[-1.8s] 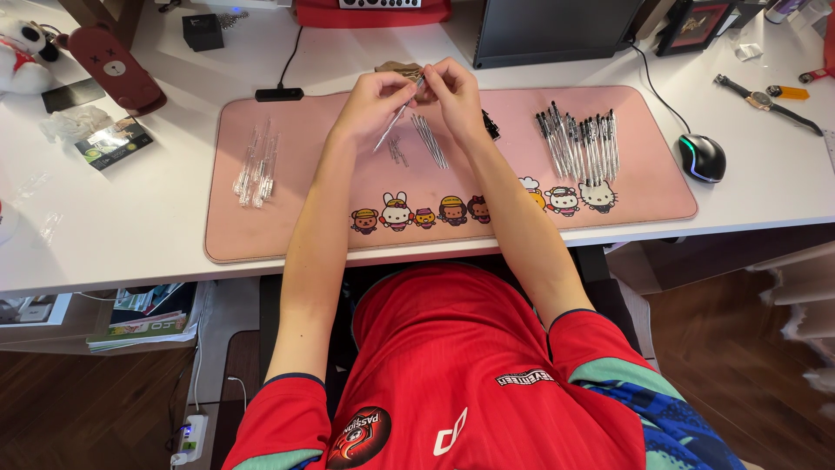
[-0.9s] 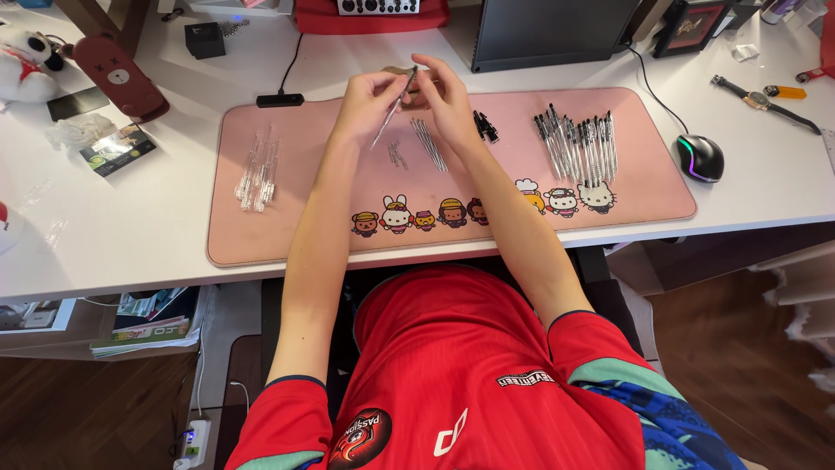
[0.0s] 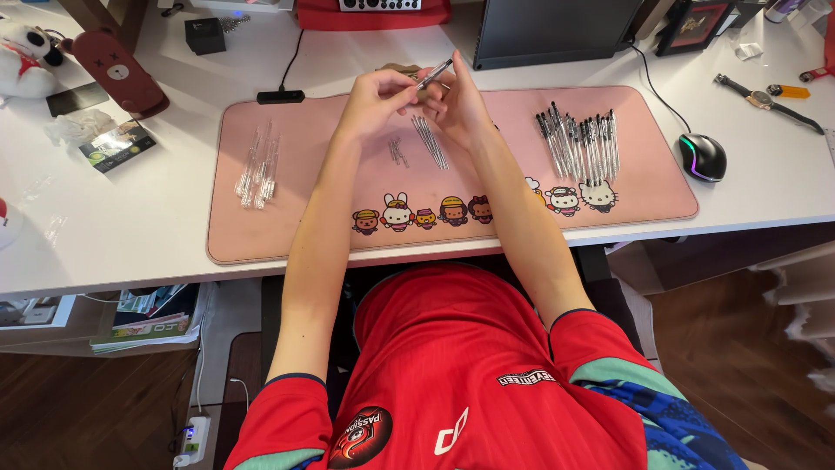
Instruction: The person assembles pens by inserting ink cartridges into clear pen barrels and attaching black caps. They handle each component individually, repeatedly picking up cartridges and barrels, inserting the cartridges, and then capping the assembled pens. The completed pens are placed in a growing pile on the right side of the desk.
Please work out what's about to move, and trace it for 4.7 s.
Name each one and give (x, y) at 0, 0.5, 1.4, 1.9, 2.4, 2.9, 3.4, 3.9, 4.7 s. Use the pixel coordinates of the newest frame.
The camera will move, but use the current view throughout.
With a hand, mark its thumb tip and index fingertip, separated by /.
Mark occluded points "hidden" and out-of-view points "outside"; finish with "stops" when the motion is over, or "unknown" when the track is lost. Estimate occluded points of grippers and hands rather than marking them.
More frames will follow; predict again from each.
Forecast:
clear pen with black cap: (423, 81) (422, 81) (407, 79) (398, 70) (420, 79) (420, 59) (408, 77) (415, 81) (419, 65)
left hand: (417, 90)/(419, 90) (417, 92)/(419, 87) (409, 81)/(404, 78) (399, 61)/(404, 61) (399, 63)/(414, 76) (390, 58)/(393, 56) (406, 69)/(423, 73) (391, 60)/(413, 79) (402, 72)/(405, 66)
right hand: (454, 50)/(419, 74) (457, 51)/(419, 75) (440, 61)/(430, 69) (416, 78)/(411, 91) (437, 61)/(433, 68) (446, 58)/(444, 61) (446, 55)/(423, 66) (450, 54)/(440, 62) (474, 44)/(421, 56)

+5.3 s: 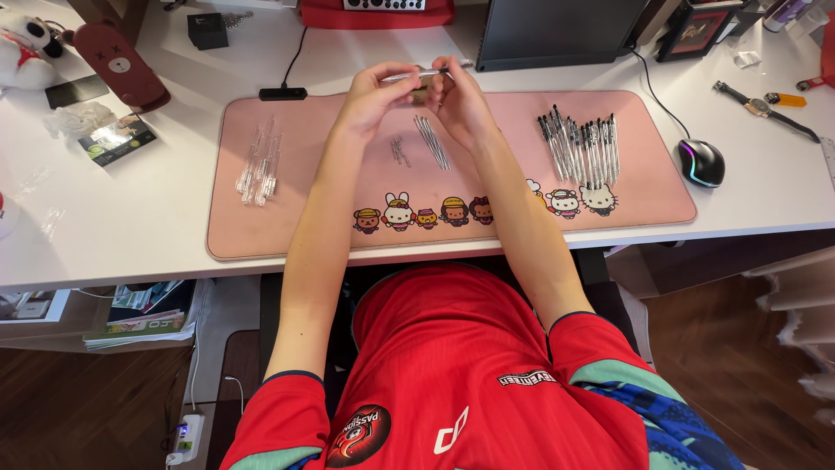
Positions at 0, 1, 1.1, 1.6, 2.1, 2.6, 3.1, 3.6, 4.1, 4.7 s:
clear pen with black cap: (423, 73) (408, 60) (403, 59) (425, 71) (429, 60) (510, 55) (548, 116) (536, 136) stops
brown cloth: (416, 91) (416, 91) (416, 91) (416, 91) (416, 91) (416, 91) (416, 91) (416, 91) (429, 76) (419, 64)
left hand: (418, 81)/(417, 70) (394, 57)/(394, 55) (393, 53)/(392, 54) (415, 75)/(433, 78) (355, 36)/(393, 51) (325, 33)/(388, 46) (336, 33)/(390, 60) (333, 103)/(317, 101) (281, 154)/(275, 151) (301, 147)/(298, 130)
right hand: (452, 55)/(436, 68) (450, 58)/(444, 62) (443, 62)/(443, 66) (435, 62)/(418, 67) (453, 56)/(454, 71) (515, 36)/(506, 41) (549, 120)/(544, 111) (532, 163)/(531, 153) (412, 99)/(412, 71) (422, 61)/(419, 59)

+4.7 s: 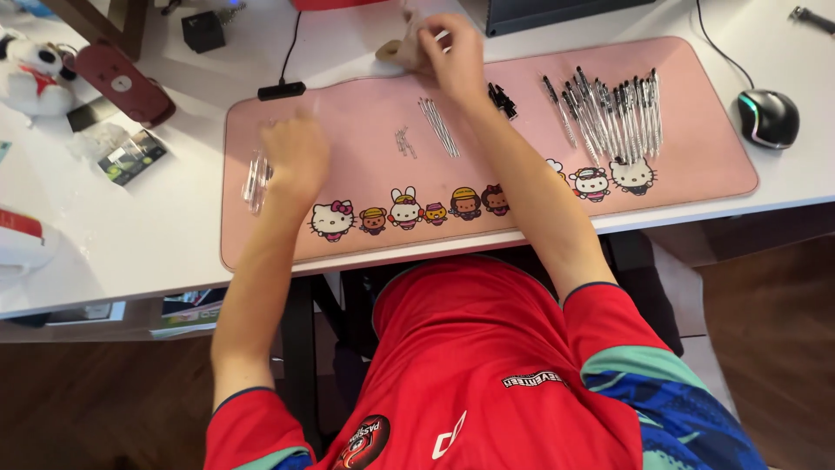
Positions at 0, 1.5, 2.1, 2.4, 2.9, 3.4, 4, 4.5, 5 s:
brown cloth: (408, 46) (413, 46) (415, 43) (411, 41) (434, 34) (415, 40) (414, 42) (440, 37) (423, 42)
clear pen barrel: (311, 115) (422, 26) (437, 22) (430, 22) (436, 44) (431, 28) (430, 33) (436, 50) (424, 57)
left hand: (307, 143)/(302, 125) (414, 58)/(393, 55) (419, 57)/(408, 60) (411, 58)/(402, 56) (425, 65)/(414, 69) (417, 59)/(407, 63) (418, 63)/(405, 70) stops
right hand: (424, 32)/(420, 31) (419, 39)/(418, 53) (431, 24)/(432, 46) (418, 36)/(415, 44) (461, 10)/(446, 18) (431, 26)/(424, 43) (431, 29)/(423, 49) (467, 15)/(457, 25) (445, 24)/(432, 34)

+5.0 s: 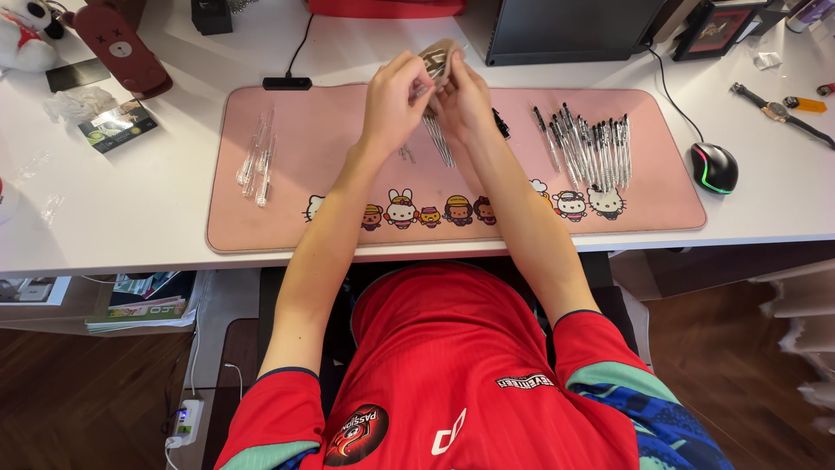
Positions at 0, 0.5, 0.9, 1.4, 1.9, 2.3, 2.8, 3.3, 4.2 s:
clear pen barrel: (433, 78) (432, 81) (417, 60) (427, 70) (439, 72) (437, 61) (446, 76) (438, 60) (439, 72)
left hand: (430, 87)/(423, 90) (439, 86)/(441, 75) (412, 52)/(420, 55) (424, 69)/(421, 72) (434, 83)/(430, 89) (429, 83)/(430, 86) (436, 91)/(434, 99) (430, 82)/(429, 88) (429, 88)/(424, 89)
right hand: (455, 52)/(440, 60) (459, 54)/(443, 61) (465, 49)/(455, 49) (444, 52)/(441, 70) (459, 48)/(449, 57) (444, 53)/(442, 74) (474, 41)/(463, 58) (444, 54)/(440, 72) (457, 48)/(447, 61)

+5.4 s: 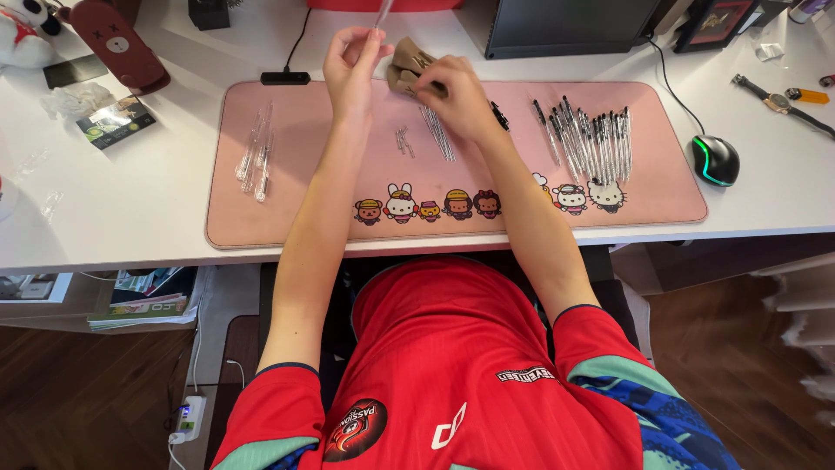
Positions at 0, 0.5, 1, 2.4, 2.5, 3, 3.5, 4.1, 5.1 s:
clear pen barrel: (380, 20) (393, 23) (363, 18) (336, 149) (334, 156) (382, 106) (381, 94) (376, 101) (410, 43)
small metal spring: hidden (399, 128) (409, 113) (407, 113) (407, 113) (406, 102) (416, 80) (420, 72) (459, 56)
left hand: (375, 33)/(370, 36) (383, 33)/(378, 29) (338, 22)/(338, 25) (353, 168)/(343, 172) (368, 162)/(354, 166) (396, 114)/(381, 111) (389, 108)/(377, 120) (395, 129)/(376, 115) (378, 49)/(374, 44)
right hand: (420, 92)/(415, 91) (407, 121)/(409, 121) (418, 109)/(418, 109) (416, 110)/(413, 106) (416, 110)/(413, 106) (414, 102)/(412, 93) (427, 85)/(424, 74) (437, 83)/(419, 76) (465, 46)/(463, 50)

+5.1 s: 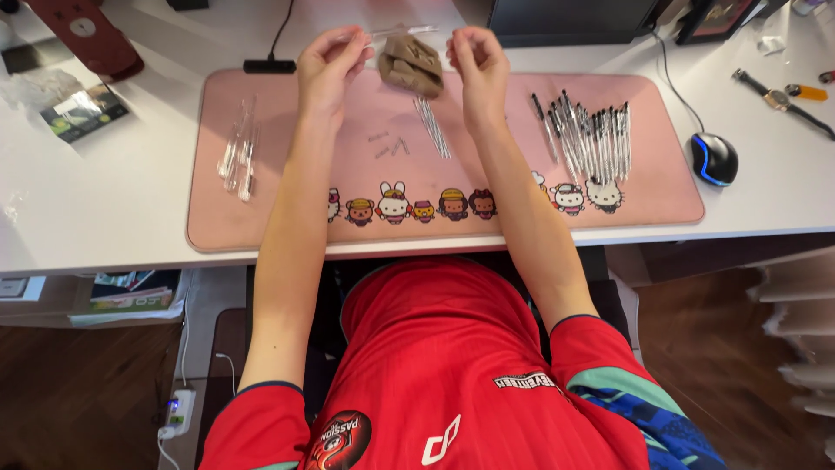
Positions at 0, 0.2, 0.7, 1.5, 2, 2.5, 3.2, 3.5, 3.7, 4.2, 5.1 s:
brown cloth: (411, 64) (411, 64) (411, 64) (411, 64) (411, 64) (411, 64) (411, 64) (411, 64) (411, 64) (399, 61) (446, 39)
clear pen barrel: (398, 31) (413, 41) (409, 42) (429, 55) (401, 92) (343, 128) (349, 133) (345, 118) (342, 106) hidden hidden
thin ink cartridge: hidden hidden hidden hidden hidden hidden hidden (455, 94) (429, 42) (367, 20) (397, 20)
left hand: (364, 36)/(360, 30) (375, 44)/(370, 36) (379, 48)/(373, 39) (413, 92)/(405, 82) (416, 77)/(418, 86) (351, 103)/(340, 95) (359, 89)/(336, 84) (402, 63)/(399, 75) (431, 70)/(432, 75) (371, 53)/(376, 61) (397, 46)/(400, 53)
right hand: (457, 35)/(455, 40) (459, 33)/(457, 37) (454, 35)/(446, 38) (453, 36)/(451, 20) (425, 53)/(411, 38) (441, 117)/(445, 118) (447, 116)/(458, 116) (448, 63)/(448, 62) (436, 33)/(434, 35) (396, 65)/(407, 45) (478, 31)/(490, 17)

